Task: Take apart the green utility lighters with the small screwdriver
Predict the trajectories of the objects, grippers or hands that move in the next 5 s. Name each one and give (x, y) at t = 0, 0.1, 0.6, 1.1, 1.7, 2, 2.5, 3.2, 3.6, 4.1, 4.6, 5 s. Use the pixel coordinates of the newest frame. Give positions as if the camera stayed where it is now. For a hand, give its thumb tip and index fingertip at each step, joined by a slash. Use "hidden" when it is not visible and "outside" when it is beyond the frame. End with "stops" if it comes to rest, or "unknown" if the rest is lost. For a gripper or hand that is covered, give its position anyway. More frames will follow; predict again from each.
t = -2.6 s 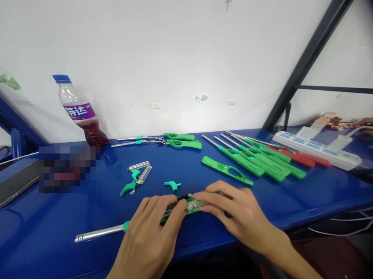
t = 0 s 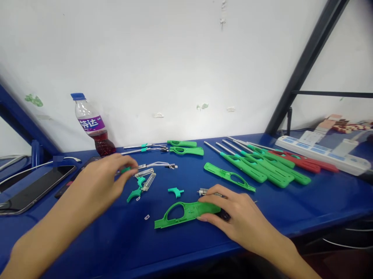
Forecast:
green lighter casing bottom half: (189, 212) (190, 211) (190, 210) (188, 212) (188, 212) (188, 212) (188, 212) (188, 212) (188, 212) (188, 216) (189, 218) (189, 219)
green lighter casing top half: (228, 176) (228, 176) (228, 176) (227, 175) (228, 169) (217, 172) (177, 176) (187, 178) (192, 200) (189, 208) (190, 211) (190, 212)
metal nozzle tube with teal collar and wires: (128, 169) (128, 156) (145, 150) (146, 150) (123, 152) (136, 153) stops
small screwdriver with dark red handle: (226, 215) (225, 215) (225, 214) hidden hidden hidden (273, 188) (230, 181) hidden hidden hidden hidden
left hand: (139, 161)/(137, 164) (142, 155)/(139, 159) (147, 154)/(146, 150) (148, 154)/(146, 149) (156, 149)/(154, 146) (173, 152)/(177, 144) (181, 190)/(178, 162) (161, 177)/(162, 167) (159, 208)/(164, 207) (153, 218)/(160, 221) (152, 223)/(161, 223) (153, 220)/(161, 222)
right hand: (201, 215)/(198, 204) (201, 214)/(197, 203) (201, 214)/(197, 203) (232, 182)/(227, 180) (243, 178)/(242, 175) (242, 175)/(233, 171) (217, 175)/(209, 157) (198, 193)/(197, 175) (208, 210)/(201, 196) (208, 221)/(199, 205) (207, 221)/(201, 205) (207, 226)/(203, 207)

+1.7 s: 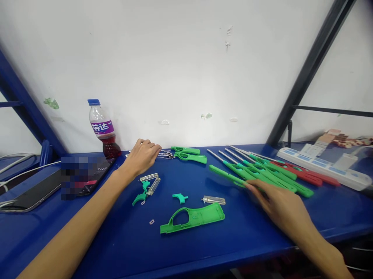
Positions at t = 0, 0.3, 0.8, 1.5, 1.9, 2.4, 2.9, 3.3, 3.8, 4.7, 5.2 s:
green lighter casing bottom half: (194, 218) (194, 218) (194, 218) (194, 218) (194, 218) (193, 222) (193, 225) (194, 226) (195, 227) (204, 189) (208, 178)
green lighter casing top half: (231, 177) (222, 180) (185, 181) (194, 183) (198, 207) (194, 215) (194, 218) (194, 218) (195, 220) (204, 184) (208, 174)
metal nozzle tube with teal collar and wires: (129, 156) (142, 157) stops
small screwdriver with dark red handle: hidden hidden (279, 195) (236, 189) hidden hidden hidden hidden hidden hidden hidden
left hand: (162, 154)/(159, 151) (183, 158)/(185, 150) (191, 194)/(187, 168) (172, 180)/(170, 171) (165, 213)/(169, 212) (158, 223)/(164, 227) (156, 228)/(165, 229) (157, 225)/(165, 227) (158, 224)/(165, 230) (165, 187)/(172, 179) (162, 189)/(168, 189)
right hand: (247, 187)/(245, 184) (247, 184)/(238, 179) (226, 181)/(219, 164) (205, 199)/(203, 181) (213, 218)/(207, 202) (212, 229)/(204, 212) (211, 229)/(206, 212) (211, 234)/(207, 214) (210, 236)/(208, 216) (214, 193)/(220, 191) (213, 178)/(219, 178)

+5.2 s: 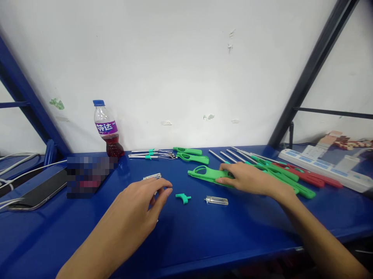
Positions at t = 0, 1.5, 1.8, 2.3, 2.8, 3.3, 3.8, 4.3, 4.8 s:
green lighter casing bottom half: (212, 178) (196, 171) stops
green lighter casing top half: (212, 174) (197, 167) stops
clear fuel tank: (217, 201) hidden hidden (160, 190) stops
teal lighter trigger: (183, 198) (178, 201) (163, 193) (152, 190) stops
small screwdriver with dark red handle: hidden (219, 192) (204, 191) (198, 182) (214, 186) (238, 192) (278, 201) (253, 193) (222, 191)
green utility lighter: (248, 174) (248, 174) (248, 174) (248, 174) (241, 173) (246, 173) (195, 221) (171, 216) (169, 226)
left hand: (167, 188)/(173, 188) (144, 201)/(147, 210) (139, 199)/(143, 207) (136, 194)/(141, 198) (144, 192)/(147, 199) (147, 193)/(150, 181) (182, 227)/(199, 203) (160, 226)/(174, 207) (155, 238)/(172, 210)
right hand: (216, 178)/(222, 179) (173, 209)/(173, 189) (158, 201)/(162, 179) (147, 195)/(158, 177) (241, 174)/(249, 174) (246, 175)/(248, 166) (222, 230)/(212, 212) (258, 165)/(242, 194) (223, 164)/(221, 185)

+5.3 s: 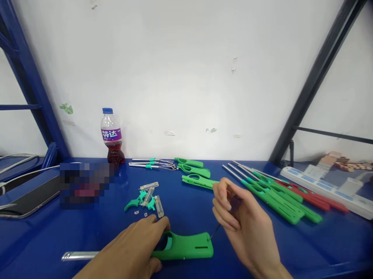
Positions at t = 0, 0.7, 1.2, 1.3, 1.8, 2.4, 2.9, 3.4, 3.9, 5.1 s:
small screwdriver with dark red handle: (225, 215) (215, 206) (214, 210) (215, 211) (215, 205) (215, 208) (211, 205) (208, 201) (209, 202) (212, 202)
green utility lighter: (170, 246) (169, 242) (169, 239) stops
left hand: (147, 265)/(169, 229) (151, 262)/(167, 228) (152, 255)/(169, 224) (152, 253)/(169, 225) (154, 252)/(170, 222) (152, 253)/(169, 225) (152, 252)/(169, 224) (154, 252)/(170, 226) (152, 251)/(168, 228) (149, 252)/(168, 228)
right hand: (227, 180)/(225, 202) (207, 192)/(201, 188) (209, 194)/(204, 198) (208, 198)/(205, 199) (215, 187)/(208, 186) (210, 198)/(209, 195) (208, 199)/(204, 192) (206, 205)/(197, 191) (205, 203)/(200, 190) (207, 203)/(205, 194)

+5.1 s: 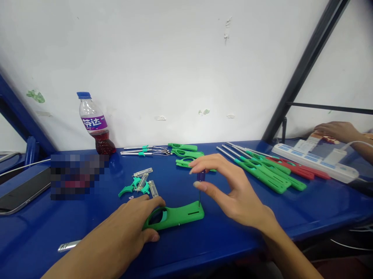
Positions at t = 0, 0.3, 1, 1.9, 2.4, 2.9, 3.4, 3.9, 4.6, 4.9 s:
small screwdriver with dark red handle: (200, 181) (198, 183) (199, 182) (197, 185) (199, 183) (199, 181) (200, 180) (216, 174) (211, 198) (212, 196)
left hand: (146, 232)/(163, 210) (148, 231)/(163, 208) (147, 232)/(163, 209) (149, 232)/(164, 208) (149, 231)/(165, 207) (149, 230)/(164, 207) (152, 227)/(166, 205) stops
right hand: (195, 183)/(193, 175) (199, 179)/(189, 170) (192, 187)/(190, 177) (192, 194)/(185, 181) (198, 186)/(184, 175) (194, 189)/(181, 189) (195, 184)/(183, 182) (218, 178)/(212, 185) (205, 209)/(202, 206) (203, 204)/(203, 210)

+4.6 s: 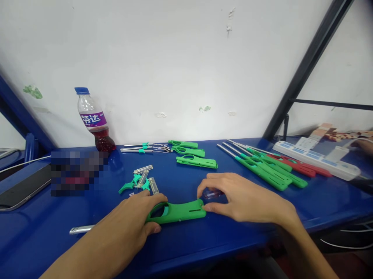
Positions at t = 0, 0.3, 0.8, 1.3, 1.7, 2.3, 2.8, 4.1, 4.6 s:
small screwdriver with dark red handle: (212, 195) (213, 193) (212, 192) (219, 186) (215, 187) (218, 187) (213, 189) (244, 178) (230, 185)
green utility lighter: (164, 213) (164, 213) (165, 213) (170, 214) (179, 213) (173, 214) (173, 214) (193, 184) (185, 187)
tiny screw: (201, 205) (201, 204) (200, 201) (204, 196) (193, 194) (143, 187) hidden hidden hidden
left hand: (152, 222)/(168, 201) (151, 222)/(169, 201) (151, 220)/(165, 200) (158, 223)/(173, 203) (187, 201)/(192, 194) (141, 183)/(144, 192) (132, 188)/(130, 197) (167, 191)/(174, 196) (164, 192)/(163, 206)
right hand: (206, 206)/(202, 202) (203, 201)/(204, 206) (207, 194)/(202, 203) (207, 189)/(205, 195) (208, 185)/(195, 193) (198, 183)/(190, 183) (196, 185)/(188, 188) (211, 196)/(207, 185) (205, 191)/(199, 181)

